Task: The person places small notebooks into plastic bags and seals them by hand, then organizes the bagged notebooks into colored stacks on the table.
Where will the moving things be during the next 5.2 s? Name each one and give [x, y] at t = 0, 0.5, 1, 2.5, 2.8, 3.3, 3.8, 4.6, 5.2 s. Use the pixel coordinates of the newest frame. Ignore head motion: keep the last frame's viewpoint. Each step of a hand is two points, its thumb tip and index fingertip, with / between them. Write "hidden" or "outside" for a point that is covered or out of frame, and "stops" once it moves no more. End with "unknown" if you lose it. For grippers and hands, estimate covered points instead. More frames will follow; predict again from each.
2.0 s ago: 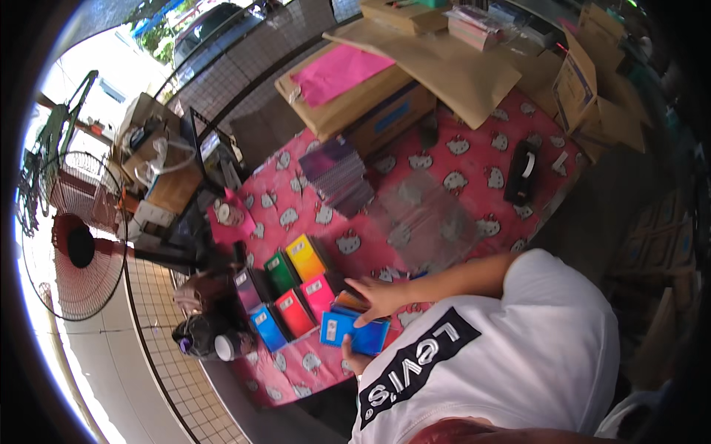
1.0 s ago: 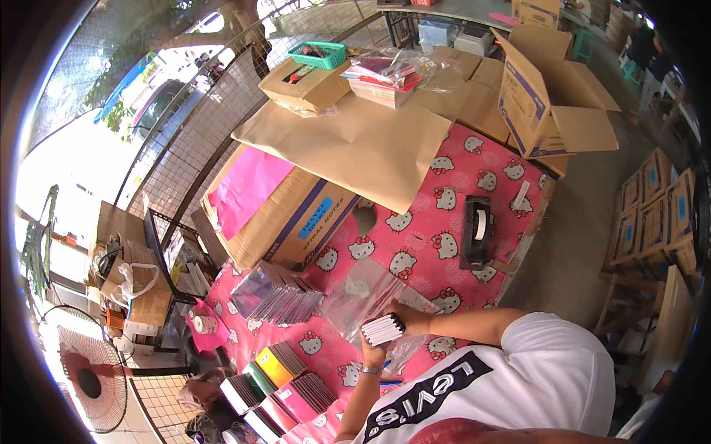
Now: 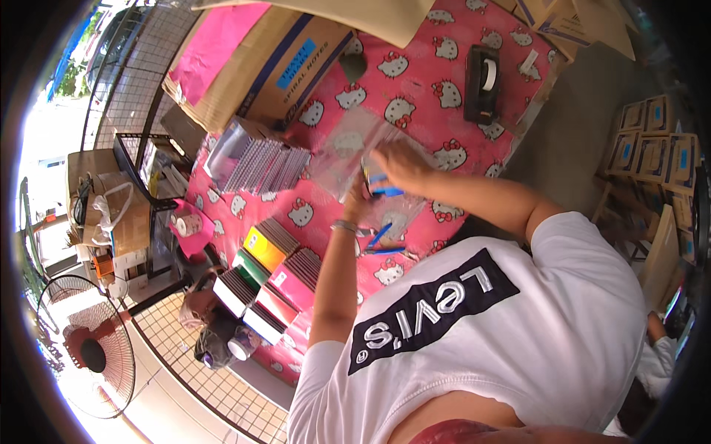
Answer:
stack of small spiral notebooks: [381, 178] [373, 162] [370, 166] [374, 166] [372, 165] [376, 165] [372, 168] [379, 153] [372, 161]
clear plastic bag: hidden [386, 192] [388, 197] [381, 177] [381, 161] [369, 158] [362, 162] [381, 155] [373, 160]
left hand: [381, 196]/[370, 170] [382, 193]/[378, 190] [404, 218]/[405, 215] [345, 194]/[337, 189] [411, 186]/[387, 166] [399, 182]/[389, 164] [362, 169]/[341, 155] [371, 166]/[370, 169] [376, 180]/[362, 162]
right hand: [376, 191]/[378, 155] [370, 137]/[394, 136] [366, 141]/[386, 140] [390, 158]/[386, 152] [371, 142]/[372, 139] [345, 136]/[345, 134] [362, 153]/[360, 152] [385, 204]/[374, 173] [494, 114]/[490, 117]

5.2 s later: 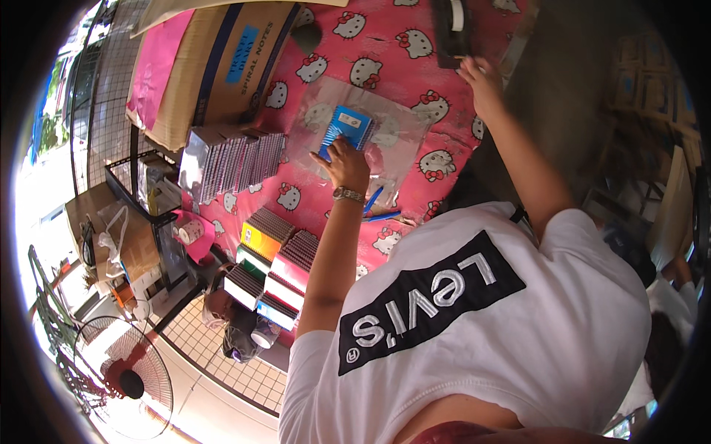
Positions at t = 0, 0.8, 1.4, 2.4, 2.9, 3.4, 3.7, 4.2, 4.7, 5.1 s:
stack of small spiral notebooks: [347, 132] [346, 138] [355, 161] [350, 159] [362, 147] [357, 154] [357, 153] [350, 162] [353, 157] [355, 157]
clear plastic bag: [347, 132] [345, 138] [347, 156] [345, 156] [355, 149] [355, 154] [352, 152] [342, 164] [350, 155] [348, 151]
left hand: [354, 152]/[335, 136] [367, 155]/[349, 141] [337, 178]/[328, 161] [353, 175]/[347, 170] [350, 167]/[338, 158] [354, 170]/[343, 157] [347, 162]/[331, 151] [353, 185]/[332, 167] [313, 171]/[312, 160] [340, 150]/[336, 141]
right hand: [468, 57]/[465, 61] [360, 132]/[352, 119] [358, 132]/[352, 139] [362, 165]/[365, 159] [469, 45]/[468, 50] [341, 159]/[345, 143] [360, 143]/[368, 122] [390, 159]/[354, 138] [359, 122]/[351, 111] [356, 144]/[347, 136]

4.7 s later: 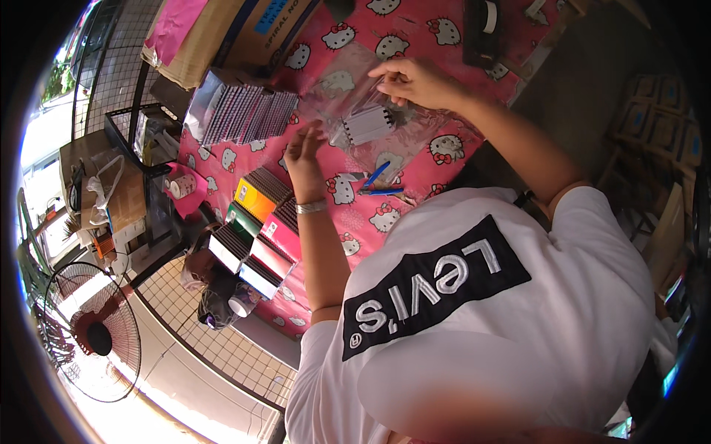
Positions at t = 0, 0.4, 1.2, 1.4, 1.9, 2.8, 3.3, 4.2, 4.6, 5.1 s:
stack of small spiral notebooks: [368, 124] [367, 126] [375, 120] [374, 122] [373, 117] [357, 123] [298, 143] [290, 149] stops
stack of small spiral notebooks: hidden hidden hidden hidden hidden hidden hidden [218, 255] [252, 260] [231, 239]
clear plastic bag: [364, 121] [361, 119] [370, 120] [370, 122] [368, 118] [357, 123] [298, 143] [290, 149] stops
green spiral notebook: [242, 220] [242, 220] [242, 220] [242, 220] [242, 220] [242, 220] [242, 220] [253, 196] [257, 192] [243, 200]
left hand: [323, 133]/[324, 122] [352, 118]/[350, 109] [360, 132]/[351, 128] [361, 133]/[353, 127] [362, 120]/[355, 106] [359, 140]/[333, 119] [282, 151]/[271, 141] [217, 265]/[211, 266] [249, 268]/[238, 262] [230, 240]/[221, 241]
right hand: [380, 90]/[373, 79] [370, 114]/[362, 105] [382, 91]/[388, 86] [487, 48]/[487, 54] [452, 70]/[451, 69] [381, 131]/[367, 101] [310, 143]/[305, 118] [247, 185]/[246, 167] [251, 187]/[251, 160] [234, 200]/[236, 182]

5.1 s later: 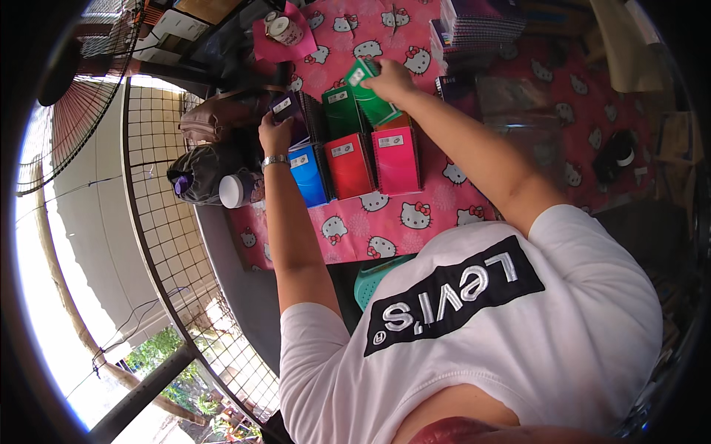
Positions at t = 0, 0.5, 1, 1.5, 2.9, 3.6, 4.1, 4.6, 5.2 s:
stack of small spiral notebooks: [290, 118] [277, 131] [375, 200] [392, 232] [364, 244] [441, 207] [515, 152] [520, 156] [516, 126]
green spiral notebook: [372, 92] [274, 127] [371, 203] hidden hidden hidden hidden hidden hidden
pink spiral notebook: [397, 160] [396, 155] [396, 150] [389, 235] hidden hidden hidden hidden hidden
red spiral notebook: [349, 166] [349, 166] [349, 166] [349, 166] [355, 248] [411, 181] hidden hidden hidden
blue spiral notebook: [308, 178] [308, 178] [308, 178] [308, 178] [305, 176] [437, 211] hidden hidden hidden
left hand: [290, 117]/[274, 112] [265, 134]/[260, 126] [360, 202]/[366, 191] [360, 232]/[377, 218] [356, 250]/[358, 238] [416, 207]/[419, 189] [511, 169]/[503, 135] [504, 170]/[501, 144] [495, 120]/[484, 109]
right hand: [359, 85]/[372, 73] [272, 129]/[295, 107] [398, 138]/[396, 112] [334, 164]/[322, 140] [319, 165]/[325, 144] [442, 199]/[444, 160] [515, 167]/[528, 137] [535, 170]/[547, 134] [535, 127]/[529, 132]

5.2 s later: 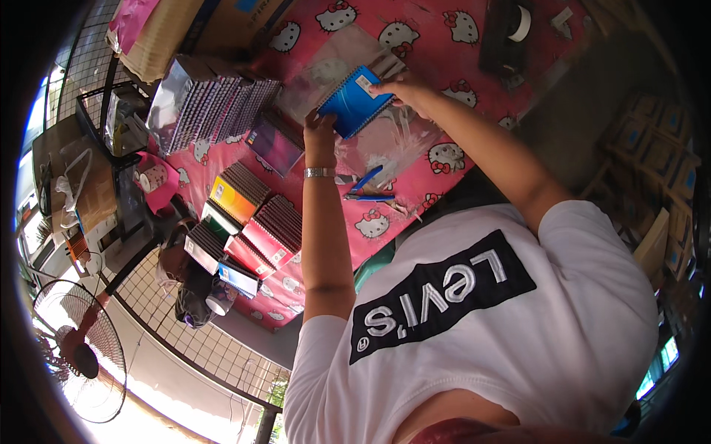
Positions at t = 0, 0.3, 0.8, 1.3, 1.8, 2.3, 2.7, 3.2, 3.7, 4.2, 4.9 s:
clear plastic bag: [372, 117] [372, 117] [369, 147] [356, 126] [357, 92] [343, 86] [342, 87] [339, 82] [333, 82] [327, 87] [364, 94]
left hand: [331, 114]/[319, 106] [333, 117]/[322, 110] [367, 191]/[353, 180] [324, 142]/[320, 142] [397, 133]/[370, 106] [374, 127]/[372, 104] [363, 123]/[367, 105] [353, 117]/[358, 104] [339, 92]/[302, 60] [308, 115]/[300, 103] [342, 104]/[342, 103]
right hand: [369, 90]/[376, 92] [378, 100]/[396, 87] [385, 156]/[386, 153] [379, 102]/[373, 95] [375, 52]/[375, 45] [333, 60]/[332, 58] [331, 64]/[330, 62] [330, 60]/[328, 59] [358, 89]/[348, 81] [351, 89]/[349, 81] [368, 154]/[360, 122]

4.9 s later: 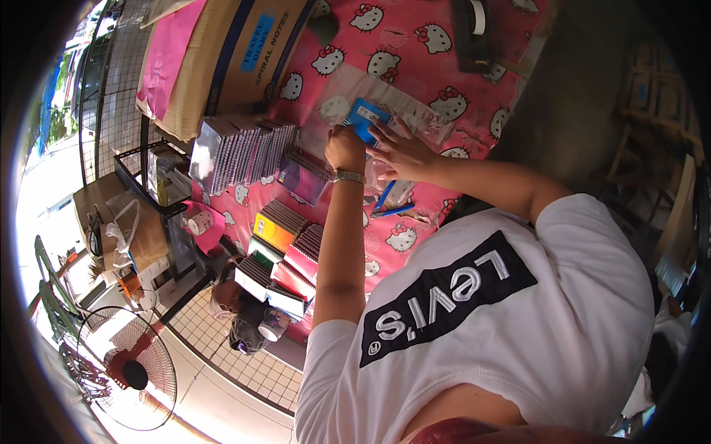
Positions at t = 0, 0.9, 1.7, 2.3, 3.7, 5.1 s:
stack of small spiral notebooks: [368, 121] [360, 125] [361, 126] [381, 141] [383, 134] [371, 156]
clear plastic bag: [368, 121] [361, 124] [363, 123] [369, 126] [377, 134] [359, 158]
left hand: [352, 134]/[351, 133] [373, 145]/[354, 130] [357, 147]/[343, 137] [327, 143]/[344, 134] [366, 141]/[362, 138] [378, 176]/[364, 160]
right hand: [382, 173]/[369, 146] [479, 86]/[477, 87] [389, 116]/[401, 106] [406, 114]/[392, 111] [477, 53]/[479, 58] [402, 157]/[370, 123]

